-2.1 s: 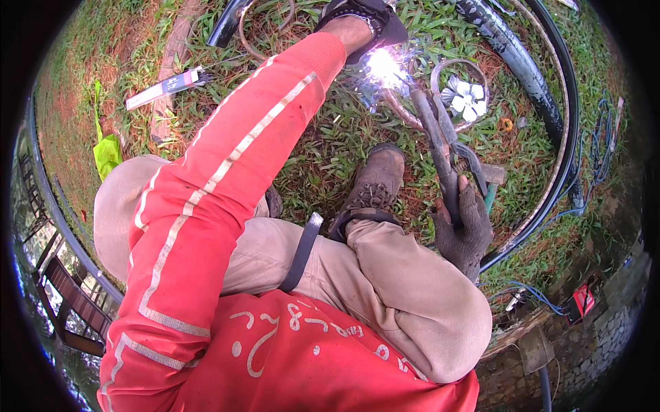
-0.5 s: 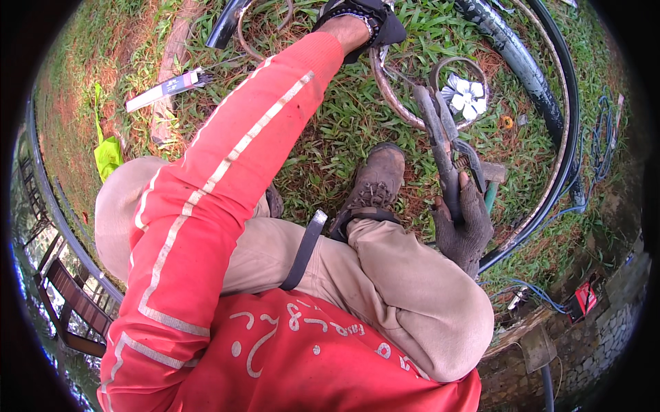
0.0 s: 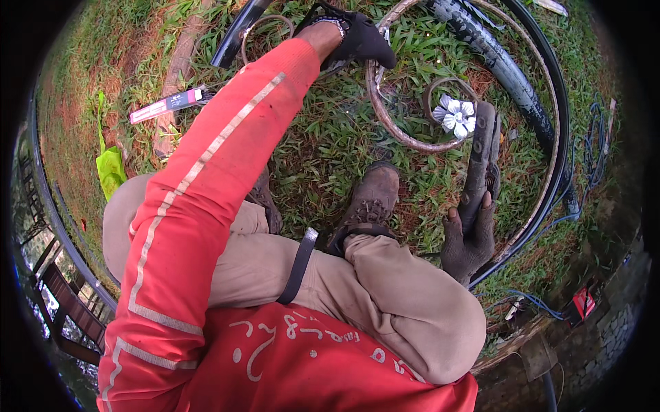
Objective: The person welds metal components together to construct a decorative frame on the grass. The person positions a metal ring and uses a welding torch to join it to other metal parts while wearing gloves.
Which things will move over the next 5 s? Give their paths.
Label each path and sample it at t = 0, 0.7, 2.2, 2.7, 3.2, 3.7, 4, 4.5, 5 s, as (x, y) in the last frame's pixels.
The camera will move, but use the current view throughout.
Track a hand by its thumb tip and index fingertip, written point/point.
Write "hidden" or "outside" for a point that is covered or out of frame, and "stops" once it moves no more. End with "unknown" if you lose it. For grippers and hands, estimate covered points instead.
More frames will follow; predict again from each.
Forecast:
welding electrode holder: (482, 163) (508, 139) (480, 85) (476, 82) (467, 80) (461, 78) (453, 71) (444, 76) (443, 76)
left hand: (393, 65)/(372, 57) (340, 67)/(359, 62) (375, 66)/(365, 64) (372, 67)/(373, 61) (373, 69)/(370, 62) (373, 68)/(368, 61) (374, 70)/(368, 61) (374, 73)/(366, 64) (380, 66)/(358, 66)
right hand: (456, 213)/(486, 192) (476, 196)/(515, 172) (474, 155)/(505, 114) (467, 153)/(502, 112) (461, 149)/(494, 111) (456, 142)/(485, 101) (456, 141)/(482, 93) (450, 142)/(473, 91) (452, 143)/(474, 93)

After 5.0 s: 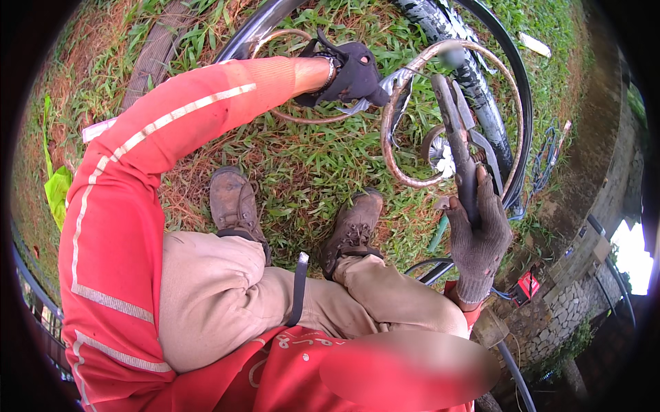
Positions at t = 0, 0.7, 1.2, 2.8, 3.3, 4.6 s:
welding electrode holder: (460, 145) (461, 144) (460, 144) (476, 119) (465, 116) (465, 119)
left hand: (386, 102)/(358, 94) (389, 105)/(370, 97) (388, 103)/(362, 96) (384, 108)/(373, 97) (410, 105)/(412, 89) (411, 78)/(421, 68)
right hand: (457, 204)/(483, 169) (458, 201)/(482, 167) (457, 203)/(481, 169) (493, 194)/(507, 141) (487, 186)/(499, 132) (485, 193)/(494, 137)

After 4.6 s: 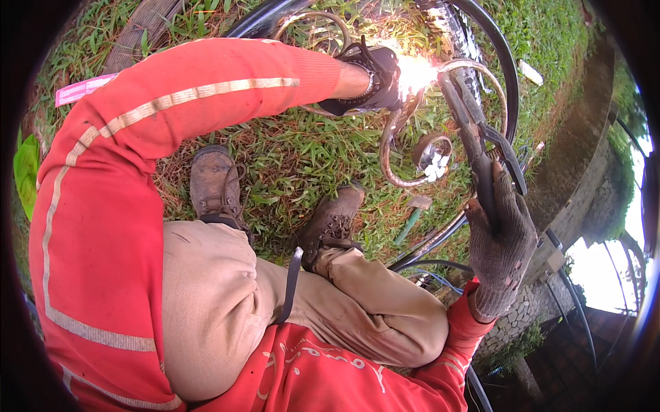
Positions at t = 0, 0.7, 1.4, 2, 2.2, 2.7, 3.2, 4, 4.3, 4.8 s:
welding electrode holder: (473, 142) (482, 137) (476, 142) (487, 139) (483, 141) (480, 142) (478, 142) (508, 188) (443, 213) (394, 187)
left hand: (420, 85)/(430, 77) (414, 91)/(422, 84) (413, 96)/(418, 91) (411, 102)/(415, 97) (410, 103)/(413, 98) (406, 105)/(407, 101) (398, 110)/(397, 106) (376, 101)/(365, 87) (376, 91)/(363, 81) (348, 83)/(345, 81)
right hand: (477, 209)/(497, 165) (485, 202)/(505, 162) (480, 206)/(499, 165) (486, 206)/(511, 166) (486, 207)/(507, 167) (484, 206)/(504, 167) (483, 204)/(501, 165) (481, 241)/(509, 223) (430, 254)/(454, 238) (386, 227)/(409, 212)

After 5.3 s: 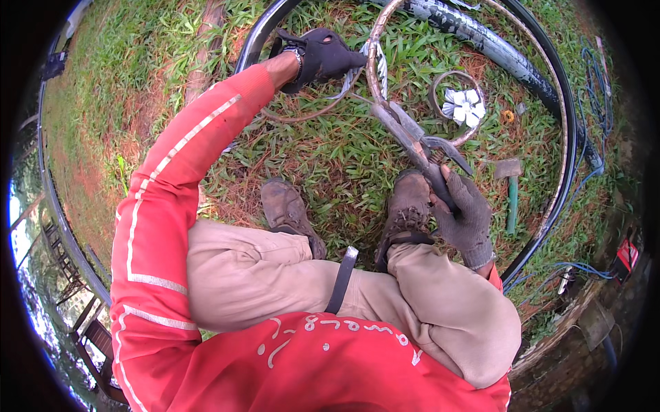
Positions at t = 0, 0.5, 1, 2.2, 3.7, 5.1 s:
left hand: (365, 60)/(344, 72) (368, 77)/(348, 78) (372, 73)/(352, 76) (347, 79)/(329, 78) (368, 77)/(354, 69) (372, 73)/(349, 65)
right hand: (437, 198)/(441, 165) (433, 197)/(438, 163) (433, 194)/(437, 161) (428, 187)/(435, 156) (431, 189)/(436, 155) (435, 192)/(439, 158)

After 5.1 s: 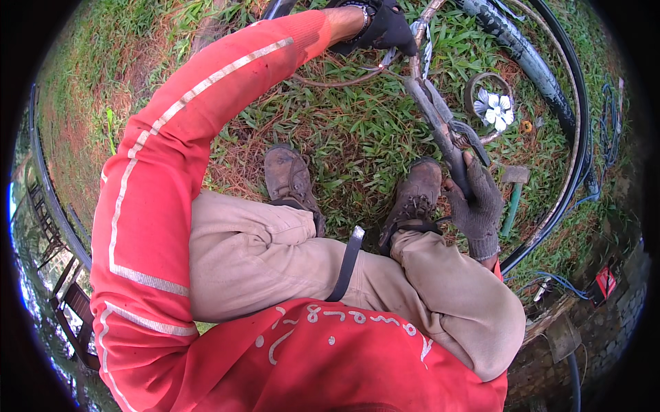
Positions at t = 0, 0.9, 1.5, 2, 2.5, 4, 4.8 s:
welding electrode holder: (442, 132) (438, 130) (444, 144) (429, 147) (429, 147) (442, 135) (441, 134)
left hand: (411, 52)/(384, 38) (398, 50)/(394, 47) (409, 52)/(383, 43) (406, 58)/(384, 51) (405, 57)/(388, 55) (415, 43)/(396, 46) (404, 55)/(393, 48)
right hand: (453, 185)/(464, 154) (448, 177)/(461, 146) (453, 193)/(467, 165) (445, 197)/(457, 166) (444, 199)/(457, 166) (456, 188)/(469, 156) (454, 184)/(467, 152)

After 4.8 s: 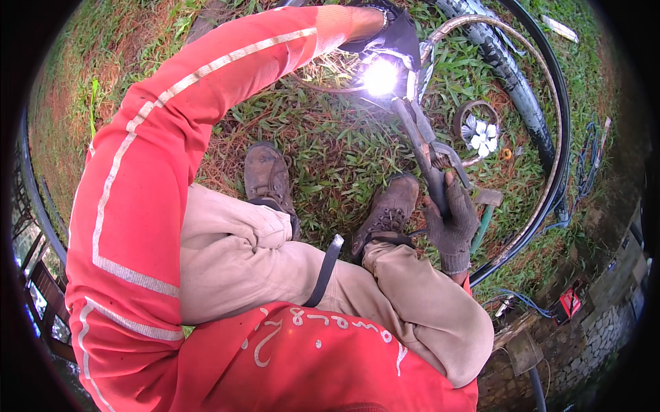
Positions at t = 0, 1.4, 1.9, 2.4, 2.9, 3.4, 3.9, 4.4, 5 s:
welding electrode holder: (426, 152) (426, 152) (409, 165) (404, 167) (401, 165) (403, 164) (405, 166) (417, 157) (428, 89)
left hand: (402, 71)/(391, 63) (402, 71)/(387, 59) (413, 71)/(393, 67) (403, 69)/(387, 65) (405, 73)/(386, 64) (407, 75)/(387, 67) (403, 68)/(380, 61) (400, 62)/(371, 45) outside
right hand: (432, 202)/(448, 173) (430, 199)/(448, 173) (422, 213)/(438, 184) (418, 214)/(433, 184) (416, 215)/(429, 184) (417, 214)/(431, 182) (417, 215)/(433, 184) (431, 210)/(443, 180) (483, 138)/(458, 112)

